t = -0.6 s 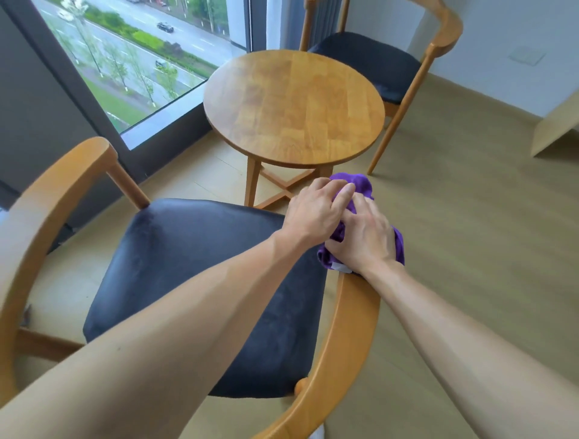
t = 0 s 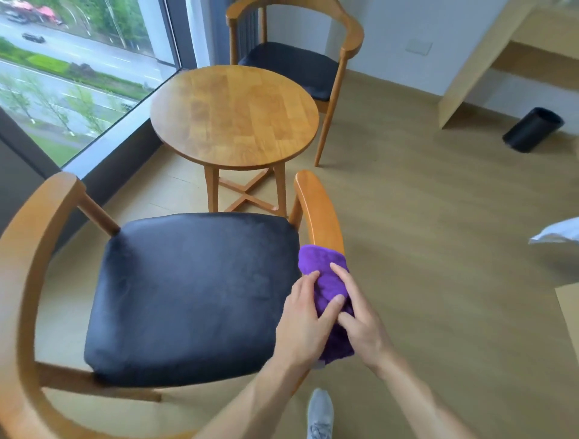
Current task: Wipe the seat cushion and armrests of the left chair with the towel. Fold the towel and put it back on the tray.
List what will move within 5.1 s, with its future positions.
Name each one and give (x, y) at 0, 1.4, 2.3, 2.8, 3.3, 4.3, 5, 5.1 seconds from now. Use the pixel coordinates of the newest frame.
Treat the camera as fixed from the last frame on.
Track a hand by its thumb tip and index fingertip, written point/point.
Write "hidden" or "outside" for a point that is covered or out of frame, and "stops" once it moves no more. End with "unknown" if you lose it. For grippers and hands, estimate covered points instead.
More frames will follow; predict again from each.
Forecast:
purple towel: (327, 294) (260, 128) outside outside outside outside outside outside
left hand: (339, 296)/(322, 270) (245, 118)/(228, 104) unknown
right hand: (336, 311)/(331, 268) (280, 125)/(283, 131) outside outside outside outside outside outside

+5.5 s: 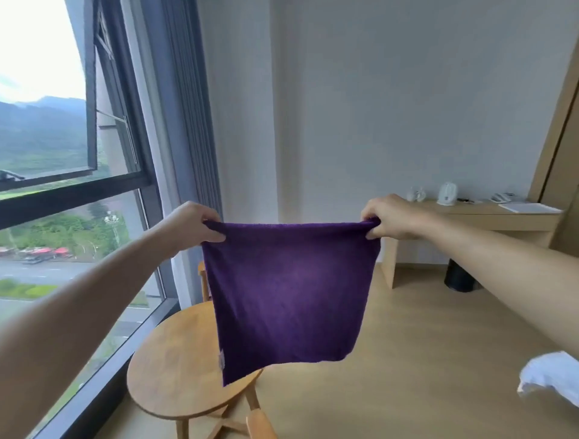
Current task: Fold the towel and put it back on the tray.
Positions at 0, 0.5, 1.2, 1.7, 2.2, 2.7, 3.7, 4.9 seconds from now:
purple towel: (289, 292) (444, 215) (487, 225) (513, 190) (546, 181) (558, 159) (578, 159) (532, 206)
left hand: (220, 241)/(220, 237) (376, 142)/(382, 155) (438, 201)/(429, 201) (475, 173)/(475, 172) (518, 160)/(513, 163) (558, 146)/(566, 145) (572, 152)/(573, 154) (522, 200)/(521, 201)
right hand: (368, 236)/(372, 234) (519, 127)/(493, 145) (550, 212)/(554, 211) (567, 185)/(576, 185) outside (559, 141)/(556, 145) outside (535, 200)/(540, 202)

